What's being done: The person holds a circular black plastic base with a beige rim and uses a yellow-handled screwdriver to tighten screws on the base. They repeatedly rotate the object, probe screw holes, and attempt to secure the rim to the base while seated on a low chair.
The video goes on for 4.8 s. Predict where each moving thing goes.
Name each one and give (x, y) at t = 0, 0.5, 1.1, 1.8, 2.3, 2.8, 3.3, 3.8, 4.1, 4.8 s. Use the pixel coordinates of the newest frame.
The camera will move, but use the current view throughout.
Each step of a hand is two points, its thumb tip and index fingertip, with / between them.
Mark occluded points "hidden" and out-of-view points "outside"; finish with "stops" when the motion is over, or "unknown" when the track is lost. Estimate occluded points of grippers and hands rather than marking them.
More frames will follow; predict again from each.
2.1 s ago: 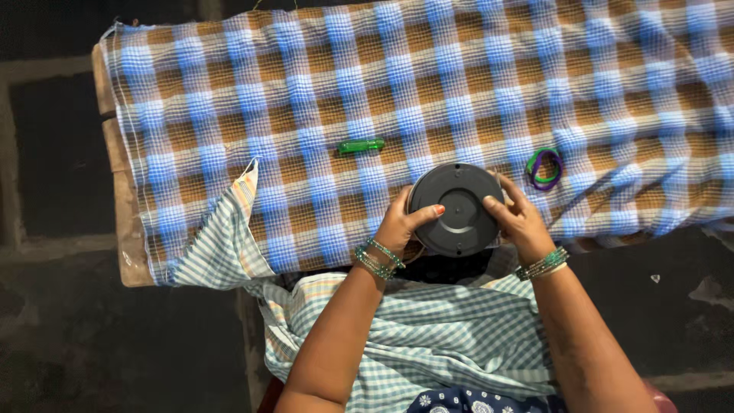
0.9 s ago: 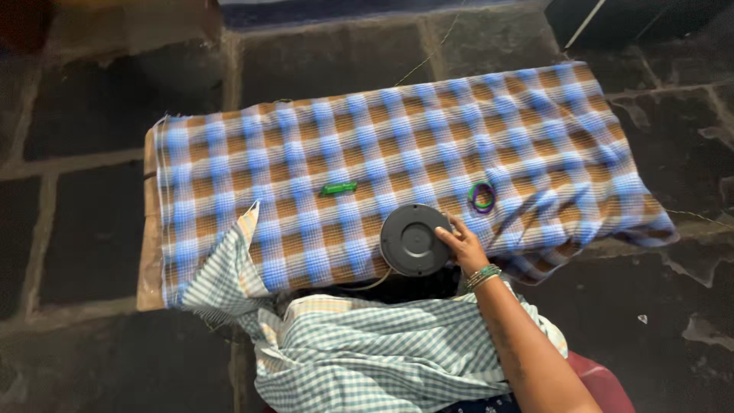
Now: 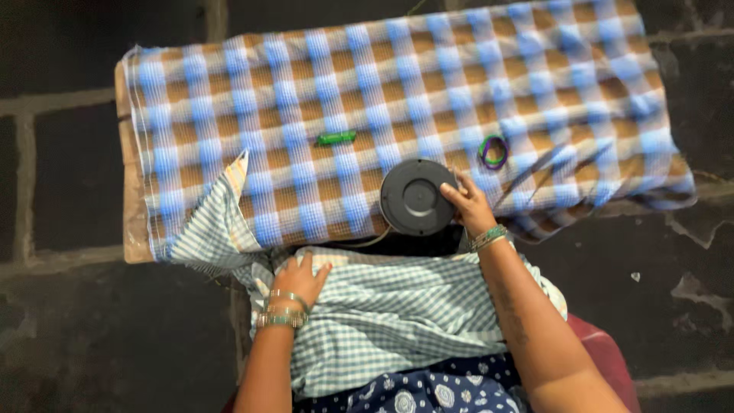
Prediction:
yellow-handled screwdriver: hidden hidden hidden (473, 151) (423, 147) (417, 150) (414, 151) (414, 151) (414, 155) (414, 157)
left hand: (328, 266)/(307, 252) (368, 221)/(359, 212) (399, 185)/(393, 173) stops
right hand: (445, 188)/(449, 173) (443, 185)/(446, 169) (437, 183)/(435, 164) (480, 140)/(479, 143) (426, 145)/(429, 138) (420, 150)/(421, 141) (411, 154)/(421, 148) (417, 159)/(416, 147) (417, 160)/(424, 155) (414, 164)/(418, 157)

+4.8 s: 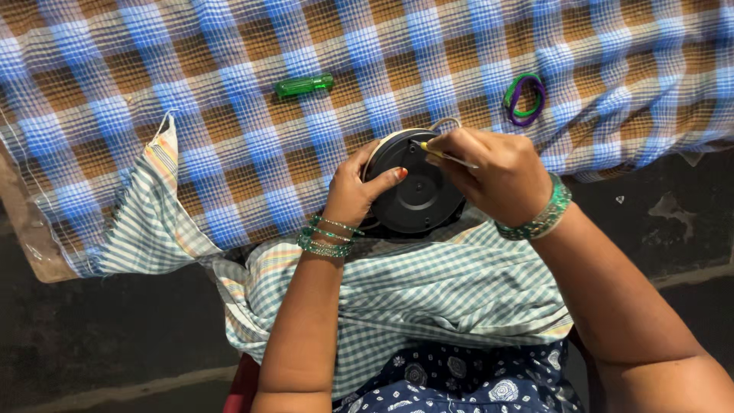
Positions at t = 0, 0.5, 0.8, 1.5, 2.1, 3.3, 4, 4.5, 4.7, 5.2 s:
black round plastic reel base: (416, 184) (415, 185) (415, 185) (414, 183) (414, 182) (422, 167) (469, 141) (454, 153) (440, 171) (392, 165)
beige plastic rim: (383, 141) (385, 141) (385, 143) (382, 141) (382, 139) (382, 142) (472, 141) (448, 153) (433, 170) (407, 168)
yellow-handled screwdriver: (431, 149) (466, 144) (446, 151) (430, 151) (438, 151) (454, 91) stops
left hand: (404, 174)/(391, 143) (403, 175)/(390, 144) (403, 175)/(391, 144) (402, 174)/(392, 144) (401, 173)/(389, 142) (402, 146)/(382, 126) (371, 147)/(387, 160) (291, 185)/(325, 198) (315, 150)/(351, 130) (336, 150)/(396, 141)
right hand: (431, 159)/(438, 150) (469, 148)/(468, 133) (452, 157)/(450, 146) (426, 165)/(437, 157) (427, 146)/(442, 147) (409, 225)/(407, 165) (517, 168)/(506, 129) (505, 175)/(475, 168) (488, 179)/(456, 164) (433, 181)/(462, 121)

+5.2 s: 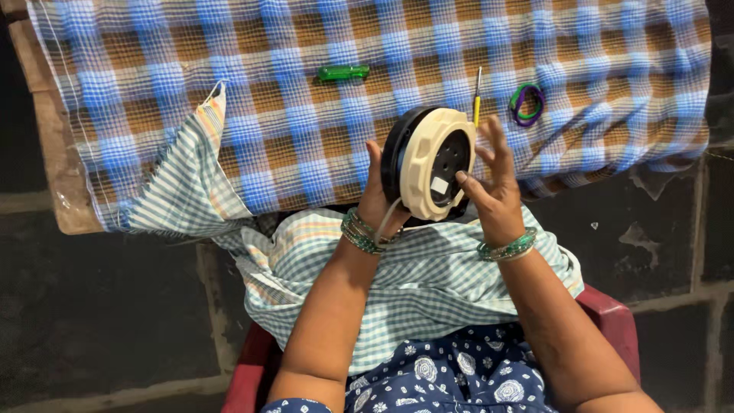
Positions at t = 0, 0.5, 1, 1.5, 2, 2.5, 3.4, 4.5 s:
black round plastic reel base: (422, 161) (433, 163) (449, 167) (431, 167) (435, 163) (438, 164) (446, 159) (412, 158)
beige plastic rim: (436, 164) (433, 163) (442, 168) (454, 167) (462, 160) (476, 158) (517, 154) (530, 143)
left hand: (371, 143)/(426, 140) (371, 145)/(427, 137) (383, 145)/(423, 143) (410, 157)/(447, 147) (415, 158)/(425, 125) (414, 162)/(422, 123) (396, 149)/(435, 144) (351, 154)/(394, 140)
right hand: (460, 176)/(490, 123) (455, 166)/(447, 133) (454, 165)/(468, 128) (455, 188)/(471, 122) (461, 188)/(476, 113) (480, 183)/(484, 110) (554, 169)/(525, 114) (498, 184)/(548, 106)

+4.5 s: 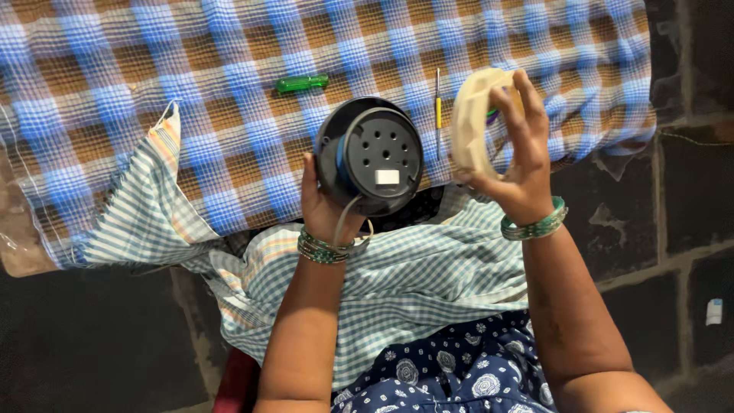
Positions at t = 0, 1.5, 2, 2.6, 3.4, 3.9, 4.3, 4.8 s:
black round plastic reel base: (370, 156) (283, 126) (351, 134) (385, 141) (384, 141) (383, 142) stops
beige plastic rim: (484, 133) (492, 126) (408, 126) (421, 127) (410, 134) (407, 136) (406, 137) (403, 141)
left hand: (305, 158)/(349, 139) (218, 152)/(254, 110) (296, 145)/(339, 122) (345, 148)/(387, 137) (357, 149)/(371, 110) (356, 150)/(368, 109) (356, 151)/(373, 116) (357, 152)/(381, 123)
right hand: (457, 176)/(498, 94) (529, 133)/(500, 86) (404, 172)/(425, 83) (421, 156)/(432, 77) (401, 159)/(424, 89) (399, 159)/(420, 91) (398, 161)/(420, 94) (396, 165)/(416, 99)

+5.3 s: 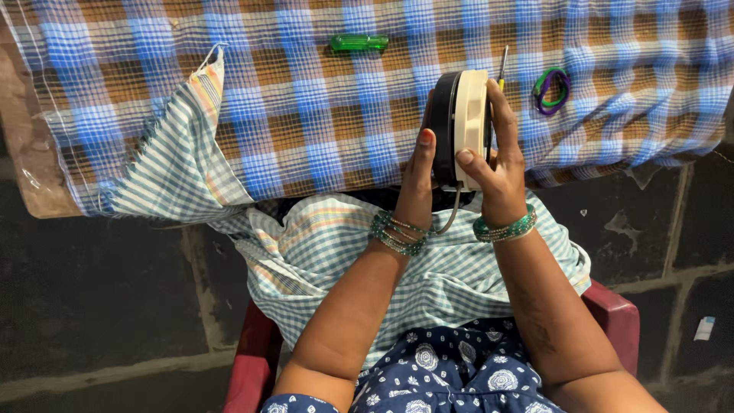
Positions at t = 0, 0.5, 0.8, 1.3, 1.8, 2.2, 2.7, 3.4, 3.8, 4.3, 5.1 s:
black round plastic reel base: (445, 130) (448, 129) (448, 131) (444, 130) (441, 132) (457, 142) (455, 171) (420, 161) (354, 140) (410, 158) (421, 159)
beige plastic rim: (473, 128) (475, 128) (475, 128) (467, 129) (465, 131) (502, 128) (465, 121) (420, 108) (392, 98) (414, 104) (410, 106)
small dark screw: hidden hidden hidden hidden hidden hidden hidden (438, 106) (438, 106) (448, 106) (461, 119)
left hand: (423, 132)/(443, 104) (422, 133)/(437, 94) (424, 133)/(435, 93) (424, 139)/(432, 97) (434, 138)/(426, 96) (440, 152)/(443, 110) (443, 176)/(429, 110) (413, 154)/(397, 124) (328, 137)/(330, 117) (401, 150)/(383, 115) (413, 155)/(394, 113)
right hand: (461, 155)/(494, 86) (464, 154)/(499, 85) (464, 155)/(498, 86) (457, 154)/(489, 88) (431, 177)/(483, 99) (472, 173)/(502, 115) (509, 186)/(478, 126) (521, 124)/(522, 113) (525, 115)/(527, 108) (447, 109)/(448, 99) (463, 123)/(468, 113)

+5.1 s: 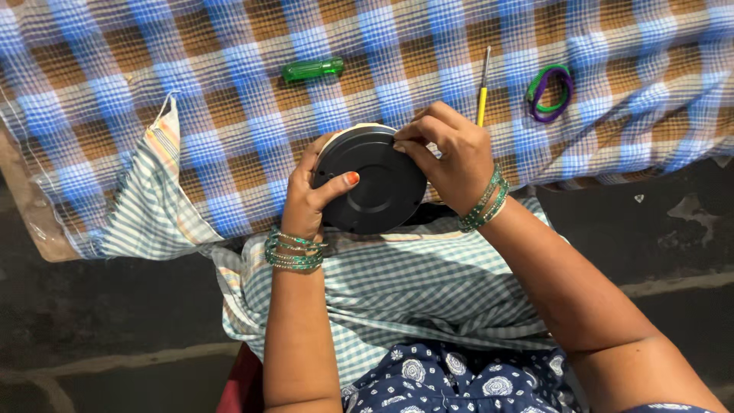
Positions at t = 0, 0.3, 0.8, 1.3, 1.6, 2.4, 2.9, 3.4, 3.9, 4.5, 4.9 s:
yellow-handled screwdriver: (482, 106) (482, 106) (482, 106) (464, 104) (469, 101) (448, 153) (445, 149) (426, 143) (431, 155) (423, 154) (431, 154)
right hand: (398, 143)/(401, 134) (398, 146)/(398, 133) (461, 121)/(470, 116) (464, 121)/(477, 116) (474, 110)/(478, 102) (462, 158)/(460, 147) (466, 147)/(456, 132) (414, 135)/(427, 132) (426, 154)/(426, 146) (416, 154)/(426, 150) (418, 159)/(423, 149)

